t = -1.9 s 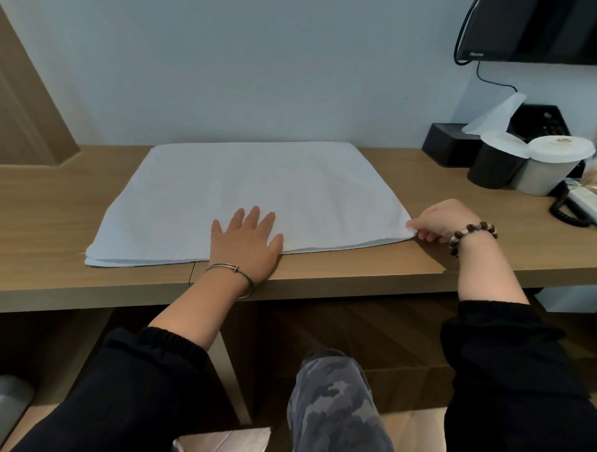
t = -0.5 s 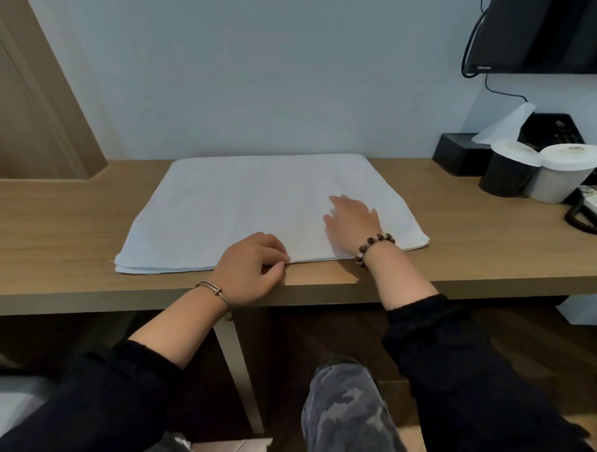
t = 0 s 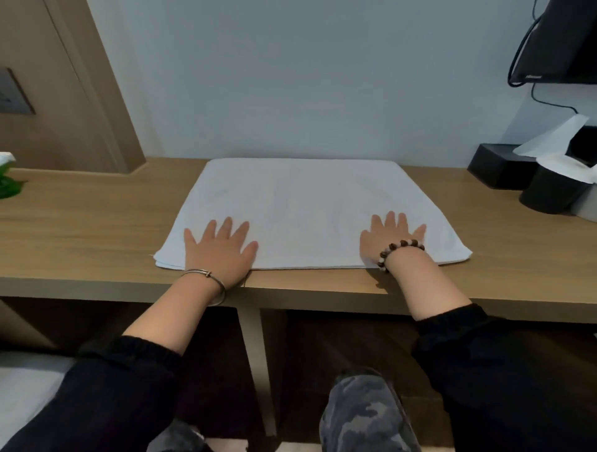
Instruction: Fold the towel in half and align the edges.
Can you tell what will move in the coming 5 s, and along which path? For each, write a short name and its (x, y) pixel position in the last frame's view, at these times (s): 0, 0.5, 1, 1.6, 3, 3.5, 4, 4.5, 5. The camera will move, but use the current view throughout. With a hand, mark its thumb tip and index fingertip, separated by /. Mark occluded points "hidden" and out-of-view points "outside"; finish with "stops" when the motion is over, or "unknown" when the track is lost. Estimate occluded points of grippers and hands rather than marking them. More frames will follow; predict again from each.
white towel: (308, 207) (318, 209) (318, 209) (316, 210) (331, 219) (332, 219) (333, 218) (331, 218) (326, 219)
left hand: (250, 239)/(246, 219) (206, 237)/(207, 219) (159, 237)/(146, 257) (161, 259)/(153, 267) (241, 244)/(235, 216) (203, 187)/(205, 198) (206, 178)/(201, 195) (203, 185)/(183, 184) (222, 207)/(221, 193)
right hand: (367, 229)/(375, 211) (275, 224)/(281, 207) (276, 223)/(281, 207) (277, 224)/(284, 208) (249, 199)/(254, 185) stops

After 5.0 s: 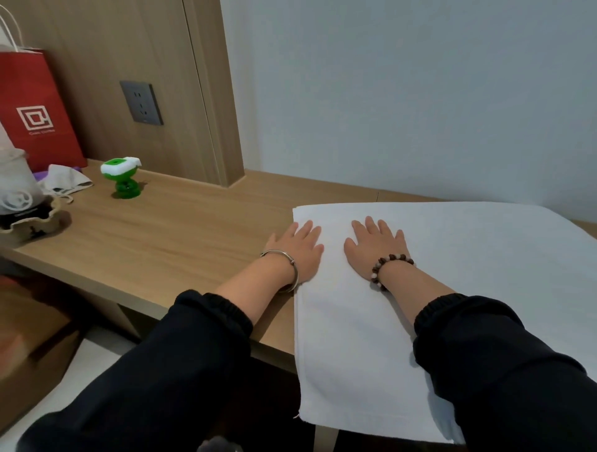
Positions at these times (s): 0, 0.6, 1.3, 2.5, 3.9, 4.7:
white towel: (446, 281) (460, 291) (456, 287) (403, 289) (360, 277) (392, 302)
left hand: (316, 242)/(317, 223) (347, 266)/(344, 243) (324, 284)/(320, 256) (350, 268)/(352, 240) (389, 270)/(379, 247) (402, 277)/(400, 254)
right hand: (350, 237)/(355, 219) (376, 287)/(371, 258) (440, 282)/(436, 256) (491, 271)/(492, 251) (462, 302)/(456, 274) (417, 266)/(423, 245)

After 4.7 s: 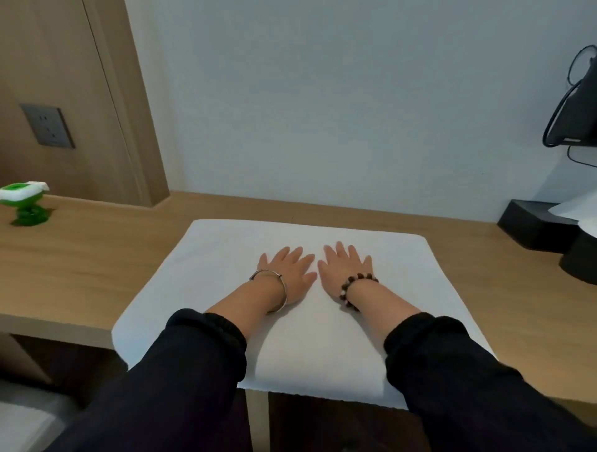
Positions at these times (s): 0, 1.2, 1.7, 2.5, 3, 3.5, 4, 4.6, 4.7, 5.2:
white towel: (306, 294) (317, 289) (310, 289) (304, 292) (314, 293) (312, 301) (319, 295) (320, 289) (319, 289) (317, 284)
left hand: (311, 270)/(310, 252) (241, 235)/(238, 219) (275, 262)/(279, 243) (264, 260)/(251, 254) (262, 260)/(255, 266) (268, 267)/(264, 246) (285, 252)/(279, 234) (289, 246)/(284, 227) (289, 245)/(284, 227) (265, 226)/(255, 214)
right hand: (322, 260)/(328, 244) (301, 240)/(303, 225) (300, 249)/(302, 234) (315, 278)/(325, 241) (298, 274)/(307, 253) (296, 271)/(295, 254) (368, 233)/(380, 228) (374, 219)/(380, 207) (375, 220)/(382, 207) (377, 215)/(379, 227)

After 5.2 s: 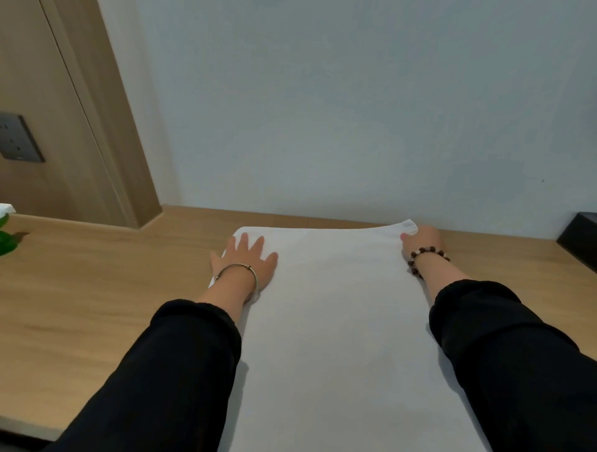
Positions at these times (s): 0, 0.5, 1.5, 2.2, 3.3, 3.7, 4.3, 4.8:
white towel: (336, 322) (330, 321) (352, 356) (356, 352) (353, 353) (354, 353) (354, 350) (351, 347)
left hand: (271, 251)/(259, 235) (236, 232)/(232, 231) (213, 286)/(227, 284) (252, 278)/(261, 275) (286, 290)/(290, 292) (282, 293)/(280, 302) (287, 295)/(280, 300) (284, 292)/(283, 297)
right hand: (407, 233)/(409, 247) (412, 232)/(411, 242) (479, 291)/(473, 292) (458, 284)/(441, 272) (411, 290)/(411, 299) (398, 300)/(409, 310) (440, 302)/(439, 311) (474, 303)/(466, 291)

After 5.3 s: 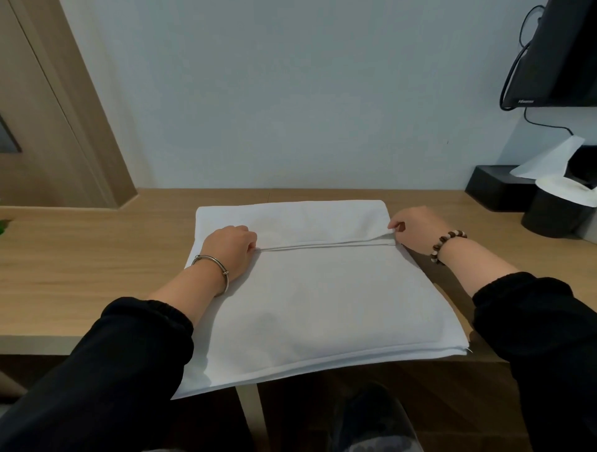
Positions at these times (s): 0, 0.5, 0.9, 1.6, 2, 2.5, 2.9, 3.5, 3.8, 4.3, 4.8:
white towel: (306, 276) (305, 277) (306, 277) (306, 276) (305, 276) (304, 278) (303, 279) (302, 280) (301, 282) (299, 286) (296, 286)
left hand: (249, 239)/(249, 245) (250, 238)/(250, 244) (249, 238)/(250, 243) (251, 239)/(249, 245) (250, 240)/(249, 245) (205, 247)/(207, 249) (222, 248)/(223, 245) (307, 247)/(319, 221) (319, 242)/(331, 222) (318, 236)/(329, 218) (311, 222)/(309, 220)
right hand: (400, 224)/(390, 226) (397, 225)/(393, 228) (396, 227)/(392, 230) (391, 235)/(390, 239) (389, 236)/(392, 246) (387, 234)/(395, 241) (383, 229)/(379, 230) (385, 228)/(380, 236) (382, 227)/(380, 232) (385, 201)/(386, 216) (393, 203)/(385, 231)

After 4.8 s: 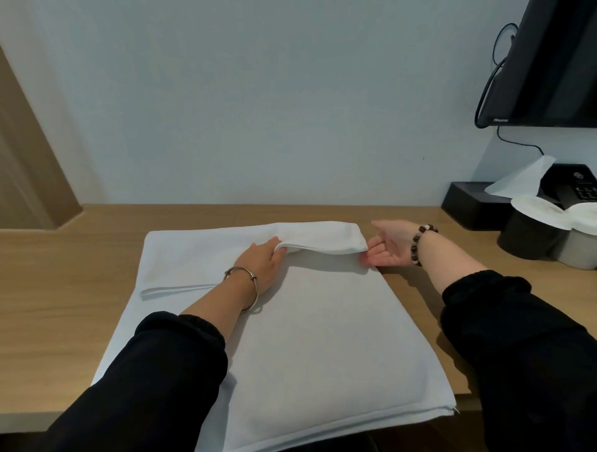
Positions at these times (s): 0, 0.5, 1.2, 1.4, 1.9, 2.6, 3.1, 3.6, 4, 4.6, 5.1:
white towel: (263, 319) (259, 317) (266, 318) (266, 319) (266, 317) (269, 319) (275, 316) (274, 318) (277, 316) (273, 316) (270, 318)
left hand: (280, 247)/(279, 243) (291, 261)/(306, 244) (298, 271)/(311, 253) (302, 272)/(309, 262) (302, 270)/(310, 260) (270, 261)/(261, 238) (263, 263)/(257, 235) (148, 236)/(147, 249) (172, 226)/(164, 244) (161, 246)/(139, 213) (183, 272)/(186, 249)
right hand: (369, 224)/(360, 254) (342, 220)/(341, 226) (325, 234)/(326, 229) (322, 259)/(322, 252) (340, 255)/(336, 259) (336, 258)/(351, 271) (284, 239)/(294, 218) (281, 239)/(294, 219) (281, 239)/(293, 219) (281, 240)/(294, 220) (251, 271)/(263, 242)

